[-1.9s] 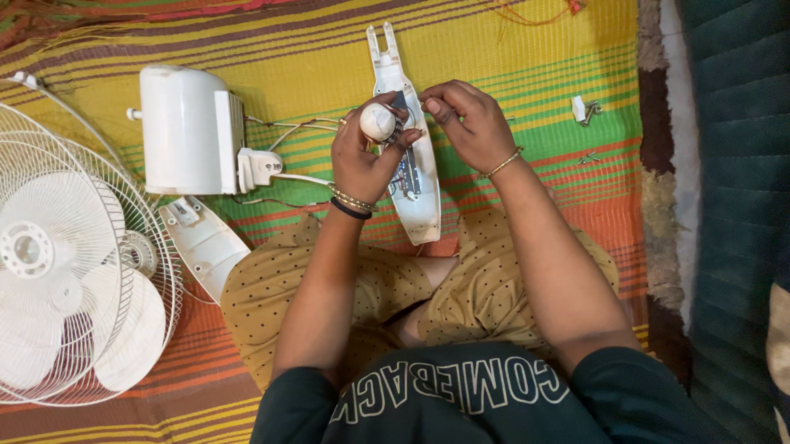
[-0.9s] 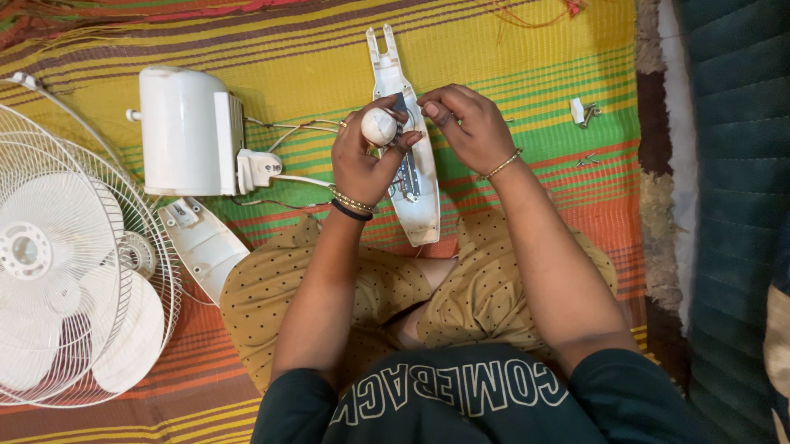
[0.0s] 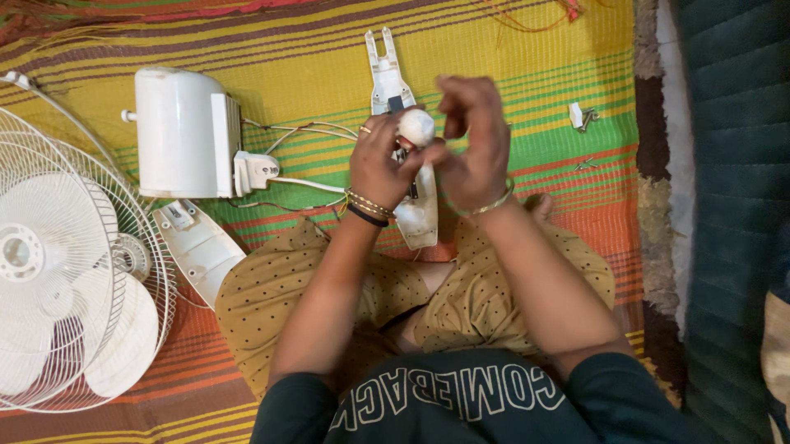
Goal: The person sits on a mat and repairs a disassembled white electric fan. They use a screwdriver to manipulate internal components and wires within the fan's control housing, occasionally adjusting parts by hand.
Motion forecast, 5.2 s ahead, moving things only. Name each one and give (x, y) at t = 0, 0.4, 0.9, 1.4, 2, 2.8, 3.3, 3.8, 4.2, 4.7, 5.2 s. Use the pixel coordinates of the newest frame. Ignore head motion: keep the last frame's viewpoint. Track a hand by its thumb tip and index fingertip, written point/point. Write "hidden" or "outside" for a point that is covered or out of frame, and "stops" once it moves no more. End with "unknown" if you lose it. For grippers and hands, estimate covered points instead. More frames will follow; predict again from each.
red and white screwdriver: (411, 133) (401, 134) (378, 147) (409, 139) (430, 136) (438, 151) (392, 121) (387, 120) (411, 128) (410, 115) (390, 136)
long white control housing: (406, 155) (400, 159) (392, 165) (399, 154) (400, 156) (402, 157) (396, 156) (397, 152) stops
left hand: (425, 150)/(414, 111) (403, 156)/(401, 122) (396, 147)/(379, 119) (403, 155)/(400, 119) (417, 151)/(409, 121) (419, 162)/(420, 124) (395, 138)/(379, 118) (397, 135)/(393, 125) (420, 149)/(414, 121) (413, 135)/(399, 123) (402, 132)/(390, 112)
right hand: (421, 150)/(444, 88) (397, 138)/(401, 115) (393, 149)/(366, 130) (412, 156)/(405, 131) (410, 141)/(428, 122) (441, 170)/(439, 166) (379, 137)/(403, 90) (413, 130)/(378, 92) (414, 150)/(406, 103) (403, 145)/(405, 83) (380, 161)/(377, 115)

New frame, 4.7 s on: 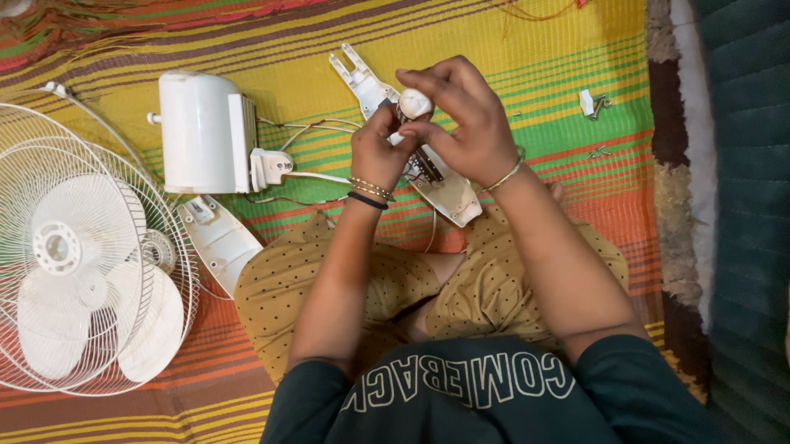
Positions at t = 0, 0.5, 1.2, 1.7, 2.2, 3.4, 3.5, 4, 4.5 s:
red and white screwdriver: (412, 109) (393, 129) (407, 117) (398, 115) (403, 112) (391, 100) (395, 103) hidden hidden
long white control housing: (411, 144) (406, 146) (397, 145) (397, 140) (401, 141) (406, 127) (376, 86) (407, 131) (409, 136)
left hand: (418, 131)/(403, 119) (407, 128)/(395, 109) (417, 133)/(400, 96) (416, 131)/(389, 118) (414, 129)/(403, 100) (396, 120)/(398, 105) (402, 119)/(396, 107) (405, 109)/(397, 86) (413, 116)/(398, 84)
right hand: (404, 134)/(403, 74) (383, 151)/(377, 105) (386, 144)/(395, 74) (388, 151)/(377, 73) (404, 129)/(385, 74) (405, 132)/(412, 82) (386, 126)/(416, 96) (398, 135)/(383, 112) (408, 115)/(397, 80)

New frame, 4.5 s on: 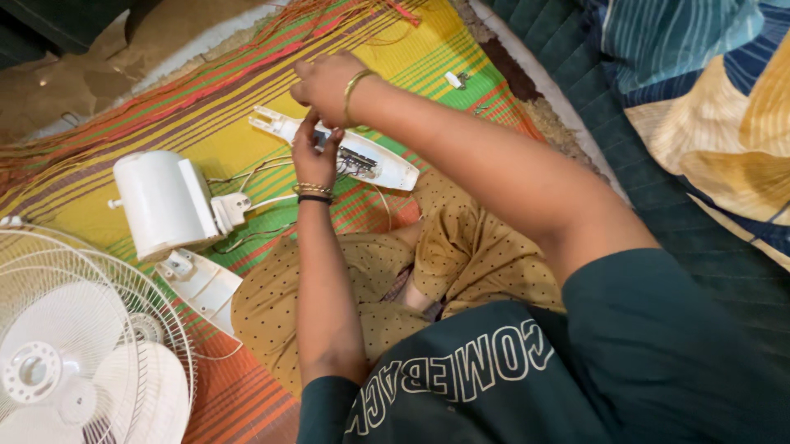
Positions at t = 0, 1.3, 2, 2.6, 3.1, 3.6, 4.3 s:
red and white screwdriver: hidden (336, 115) (334, 116) (332, 109) (331, 103) (311, 99) (357, 189)
long white control housing: (343, 152) (355, 156) (354, 155) (352, 155) (340, 141) stops
left hand: (339, 135)/(319, 116) (353, 134)/(340, 126) (348, 137)/(337, 117) (346, 124)/(338, 106) (336, 125)/(321, 106) (330, 116)/(310, 109) (339, 198)/(345, 194)
right hand: (329, 120)/(311, 100) (325, 117)/(343, 79) (340, 120)/(311, 79) (321, 113)/(314, 62) (313, 86)/(295, 38) (336, 98)/(335, 93) (356, 118)/(360, 114)

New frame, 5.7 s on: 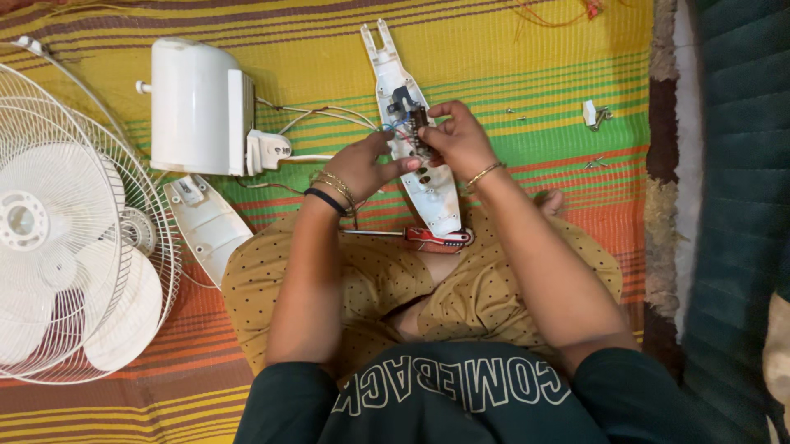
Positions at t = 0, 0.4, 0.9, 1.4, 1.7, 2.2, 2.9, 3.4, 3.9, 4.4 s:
push-button switch assembly: (421, 136) (400, 139) (403, 146) (404, 162) (401, 170) (401, 186) (380, 179) (372, 198) (383, 202) (419, 155)
white fan motor housing: (200, 107) (200, 107) (200, 107) (188, 114) (191, 98) (189, 89) (168, 99) (223, 10) outside outside
left hand: (418, 169)/(391, 143) (393, 166)/(381, 134) (373, 130)/(372, 106) (295, 158)/(281, 128) (250, 139)/(196, 157) (254, 123)/(247, 151) (225, 104)/(232, 97) (258, 56)/(256, 46) (277, 32)/(274, 20) (286, 14)/(306, 9)
right hand: (423, 131)/(430, 115) (418, 142)/(421, 118) (414, 172)/(427, 152) (422, 183)/(413, 141) (419, 188)/(415, 166) (421, 203)/(413, 169) (390, 197)/(403, 178) (389, 205)/(392, 184) (392, 219)/(403, 198) (417, 176)/(437, 165)

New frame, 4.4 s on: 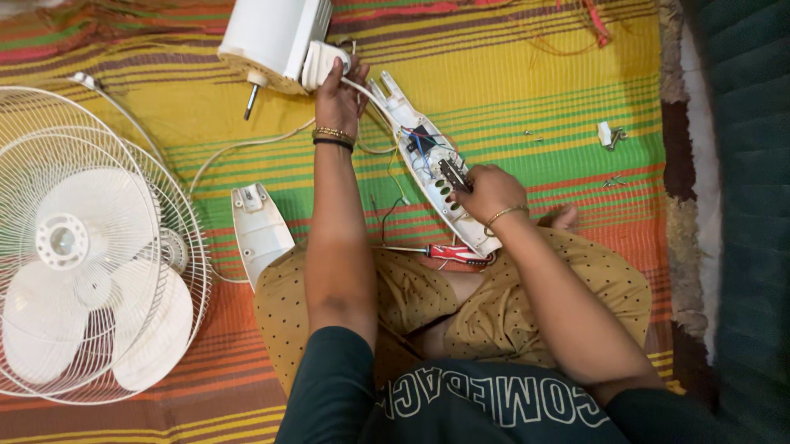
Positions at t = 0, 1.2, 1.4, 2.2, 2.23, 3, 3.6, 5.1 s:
push-button switch assembly: (454, 176) (464, 147) (456, 165) (452, 180) (452, 180) (448, 184) (434, 203) (434, 203)
white fan motor housing: (274, 30) (303, 78) stops
left hand: (334, 61)/(350, 58) (453, 177)/(439, 168) (441, 180)/(429, 147) (419, 137)/(424, 122) (420, 137)/(425, 122) (389, 154)/(378, 150) (415, 225)/(407, 194) (431, 189)/(426, 192)
right hand: (451, 197)/(470, 187) (459, 175)/(481, 170) (458, 195)/(475, 179) (453, 204)/(473, 174) (453, 204)/(473, 174) (453, 197)/(463, 183) (467, 176)/(481, 181) (457, 216)/(463, 209)

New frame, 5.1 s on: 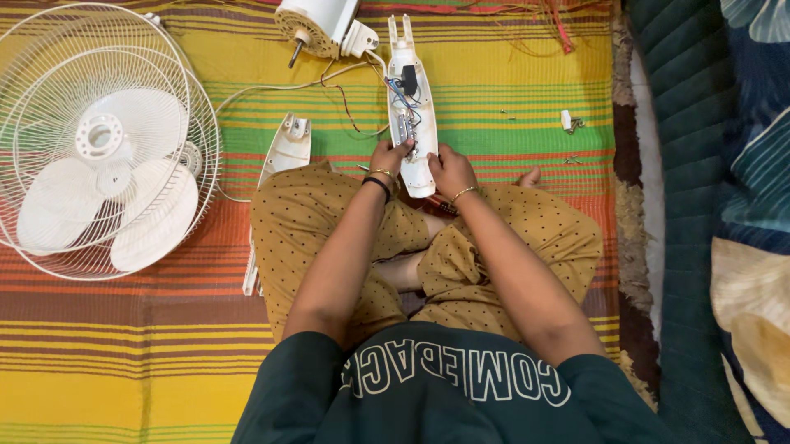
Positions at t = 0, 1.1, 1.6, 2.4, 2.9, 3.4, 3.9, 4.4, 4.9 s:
long white control housing: (411, 113) (429, 102) (418, 111) stops
push-button switch assembly: (406, 132) (419, 113) (416, 133) (414, 136) (414, 137) (414, 138) (414, 136) stops
left hand: (412, 140)/(408, 146) (419, 127)/(411, 135) (411, 136)/(409, 147) (411, 142)/(409, 138) (416, 158)/(405, 138) (415, 161)/(401, 139) (416, 159)/(401, 133) (424, 155)/(408, 135) (426, 153)/(408, 136)
right hand: (429, 156)/(435, 153) (424, 136)/(433, 143) (425, 142)/(431, 144) (425, 148)/(434, 141) (425, 149)/(430, 145) (431, 157)/(429, 149) (428, 164)/(431, 148) stops

